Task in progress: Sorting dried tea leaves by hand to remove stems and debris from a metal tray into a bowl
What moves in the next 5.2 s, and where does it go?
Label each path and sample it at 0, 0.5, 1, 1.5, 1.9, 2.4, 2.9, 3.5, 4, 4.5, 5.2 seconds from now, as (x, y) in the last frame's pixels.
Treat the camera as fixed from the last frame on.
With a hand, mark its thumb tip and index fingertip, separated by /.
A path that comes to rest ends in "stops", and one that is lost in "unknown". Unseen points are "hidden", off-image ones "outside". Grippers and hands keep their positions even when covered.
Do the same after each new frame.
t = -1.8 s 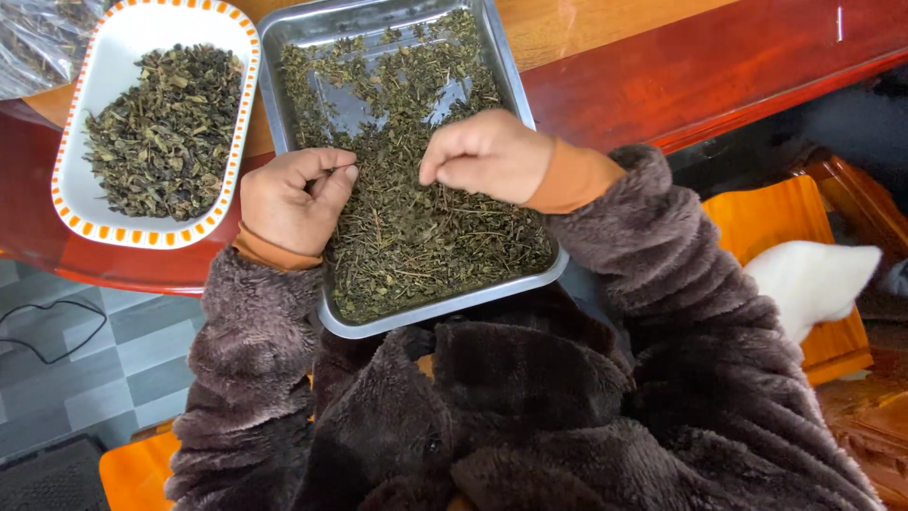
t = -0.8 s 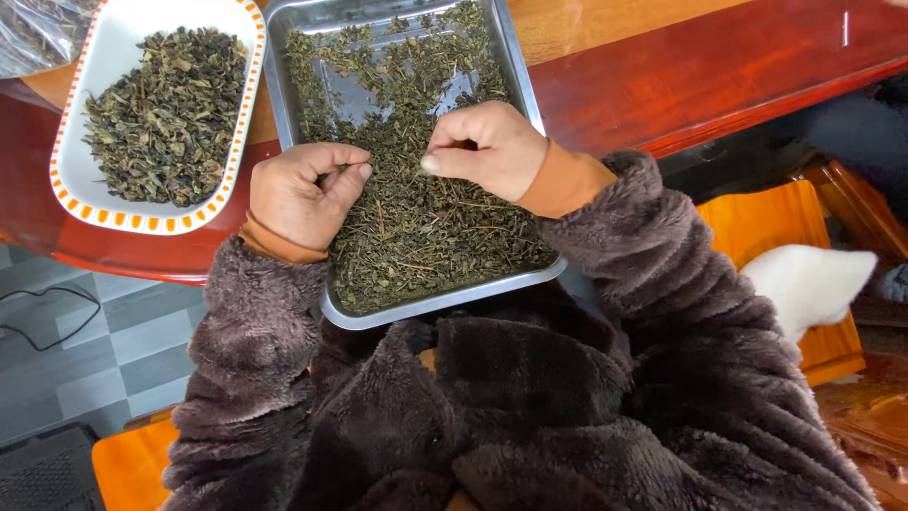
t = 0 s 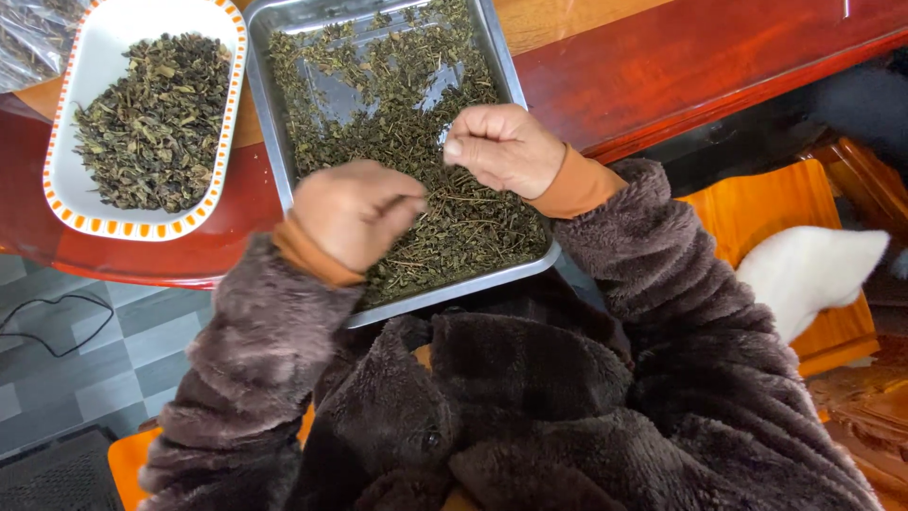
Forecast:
small bunch of dried tea leaves: hidden hidden hidden hidden (270, 174) (300, 199) (328, 204) (330, 204) (344, 198) (288, 206) (23, 94)
small bunch of dried tea leaves: hidden hidden hidden hidden hidden hidden hidden (457, 144) (418, 139) (356, 167) (149, 54)
left hand: (419, 192)/(439, 190) (451, 209)/(449, 214) (297, 128)/(296, 129) (273, 120)/(281, 130) (255, 153)/(263, 142) (302, 160)/(311, 149) (379, 188)/(379, 182) (378, 186)/(377, 181) (401, 198)/(393, 190) (339, 207)/(332, 214) outside/(2, 8)
right hand: (447, 144)/(451, 164) (455, 128)/(454, 138) (436, 30)/(434, 1) (352, 175)/(403, 154) (397, 177)/(394, 180) (383, 171)/(378, 175) (433, 114)/(423, 131) (445, 83)/(419, 128) (417, 83)/(391, 107) (355, 113)/(331, 134) outside

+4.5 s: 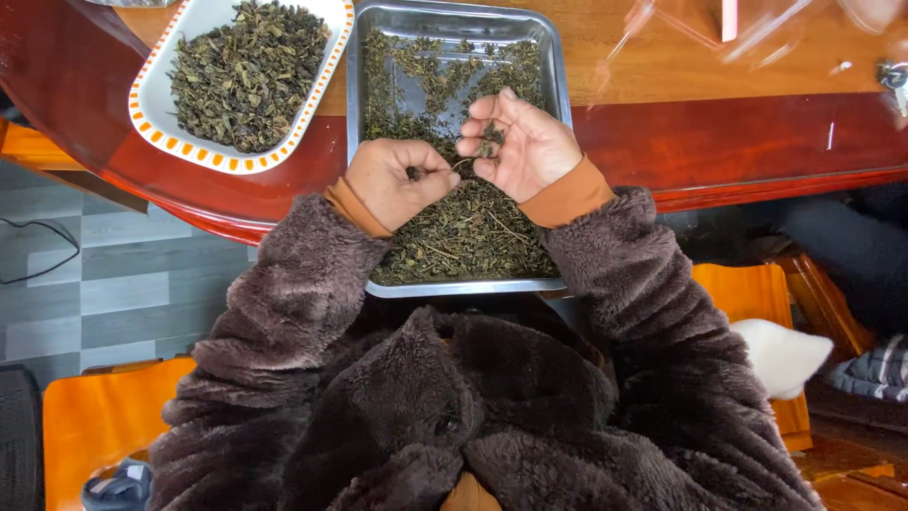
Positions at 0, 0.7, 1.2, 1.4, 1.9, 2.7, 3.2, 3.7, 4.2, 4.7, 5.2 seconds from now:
white bowl with orange-striped rim: (241, 68) (241, 68) (241, 68) (241, 68) (241, 68) (260, 91) (268, 99) stops
small bunch of dried tea leaves: (414, 173) (215, 48) hidden hidden hidden hidden hidden hidden hidden hidden hidden
small bunch of dried tea leaves: (490, 141) (326, 31) hidden hidden hidden hidden hidden hidden hidden hidden hidden
left hand: (460, 177)/(451, 184) outside (228, 45)/(213, 6) (235, 95)/(231, 72) (293, 176)/(290, 158) (298, 185)/(293, 167) (307, 197)/(301, 176) (333, 250)/(334, 235) (402, 196)/(412, 188) (436, 204)/(430, 201) (429, 176)/(431, 173)
right hand: (502, 95)/(473, 112) outside (457, 92)/(453, 68) (549, 159)/(578, 121) (560, 196)/(581, 153) (566, 195)/(588, 154) (558, 190)/(585, 144) (450, 241)/(431, 202) (505, 170)/(506, 153) (503, 203)/(499, 189) (521, 175)/(512, 184)

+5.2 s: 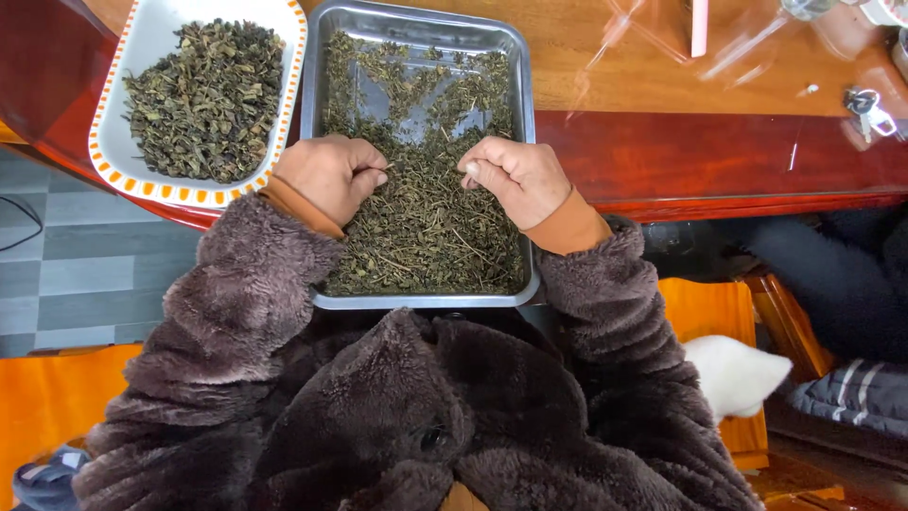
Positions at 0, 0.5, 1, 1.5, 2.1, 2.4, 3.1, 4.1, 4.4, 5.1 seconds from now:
left hand: (380, 169)/(382, 166) (374, 171)/(390, 140) (358, 154)/(372, 145) (357, 195)/(366, 198) (402, 169)/(396, 174) (399, 149)/(405, 155) (366, 133)/(368, 136) (425, 192)/(425, 187) (428, 201)/(415, 192) (421, 186)/(414, 199)
right hand: (470, 164)/(462, 174) (446, 177)/(448, 181) (449, 180)/(449, 175) (446, 209)/(445, 204) (491, 148)/(489, 147) (514, 87)/(509, 95) (435, 138)/(417, 137) (461, 126)/(471, 128) (466, 128)/(474, 127) (509, 124)/(498, 126)

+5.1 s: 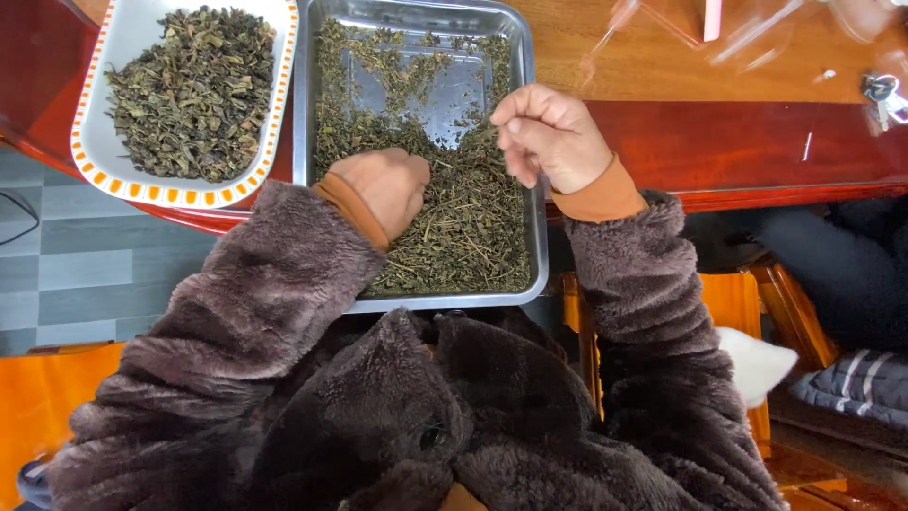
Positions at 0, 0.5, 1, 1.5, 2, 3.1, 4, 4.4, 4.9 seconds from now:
left hand: (417, 184)/(410, 198) (368, 151)/(380, 148) (378, 155)/(380, 141) (363, 143)/(368, 140) (367, 173)/(374, 171) (379, 175)/(374, 167) (369, 180)/(349, 173) (390, 180)/(385, 175) (345, 109)/(381, 130)
right hand: (508, 119)/(496, 122) (474, 175)/(467, 170) (509, 142)/(502, 136) (492, 136)/(488, 139) (467, 159)/(453, 158) (438, 199)/(441, 189) (521, 171)/(503, 172) (447, 200)/(442, 190) (453, 176)/(449, 181)

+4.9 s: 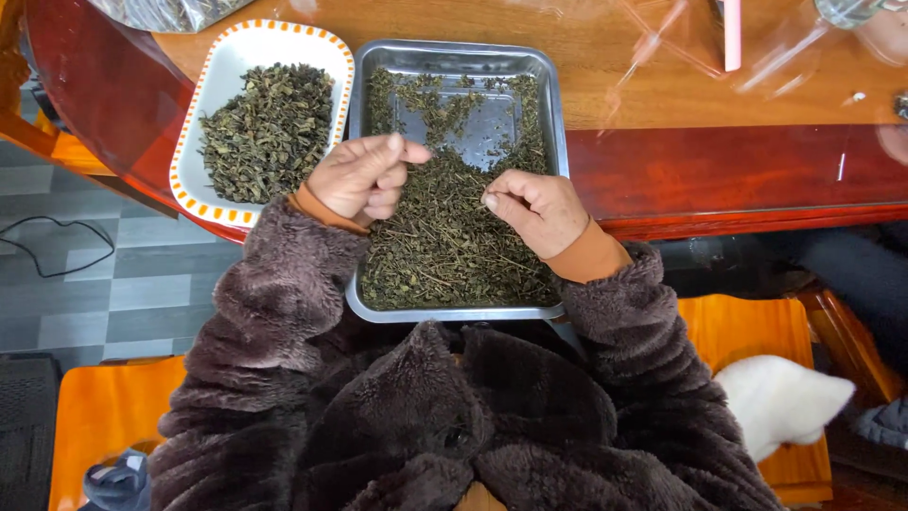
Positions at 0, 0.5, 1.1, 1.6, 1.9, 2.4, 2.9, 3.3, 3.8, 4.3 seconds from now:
left hand: (398, 137)/(427, 155) (373, 150)/(396, 146) (373, 127)/(396, 130) (398, 168)/(398, 170) (394, 175)/(395, 179) (397, 140)/(404, 162) (392, 136)/(404, 135) (424, 181)/(425, 174) (418, 172)/(418, 181) (427, 156)/(430, 166)
right hand: (489, 195)/(485, 200) (456, 170)/(454, 176) (452, 163)/(449, 178) (501, 161)/(502, 190) (514, 158)/(510, 180) (504, 179)/(512, 176) (516, 176)/(513, 170) (512, 185)/(506, 177) stops

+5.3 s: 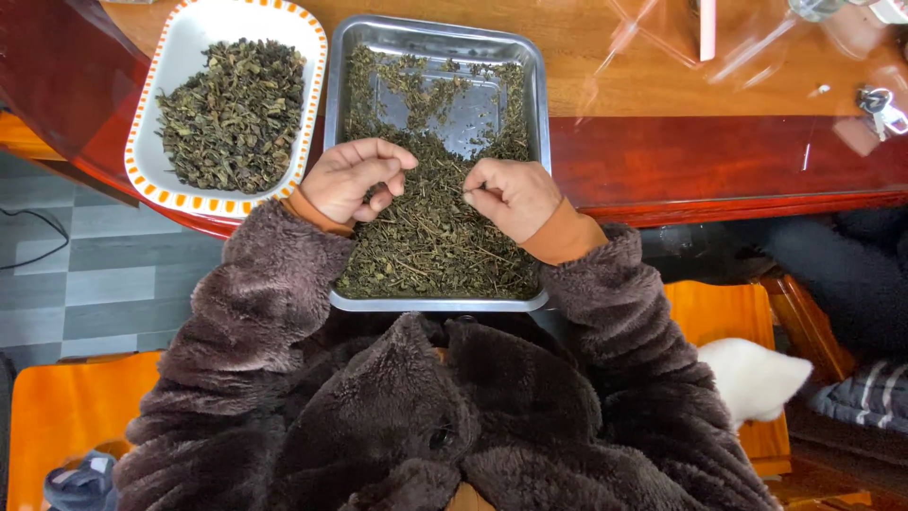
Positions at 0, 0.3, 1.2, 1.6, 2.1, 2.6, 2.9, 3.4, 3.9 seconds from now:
left hand: (396, 164)/(411, 163) (417, 175)/(425, 165) (404, 167)/(406, 158) (397, 165)/(407, 161) (421, 166)/(422, 174) (409, 162)/(411, 169) (379, 188)/(372, 186) (409, 149)/(389, 142) (393, 135)/(393, 136)
right hand: (473, 190)/(465, 190) (484, 208)/(483, 198) (428, 206)/(430, 200) (468, 154)/(472, 174) (487, 154)/(485, 162) (468, 181)/(459, 179) (462, 188)/(460, 188) (481, 160)/(476, 171) (482, 163)/(476, 174)

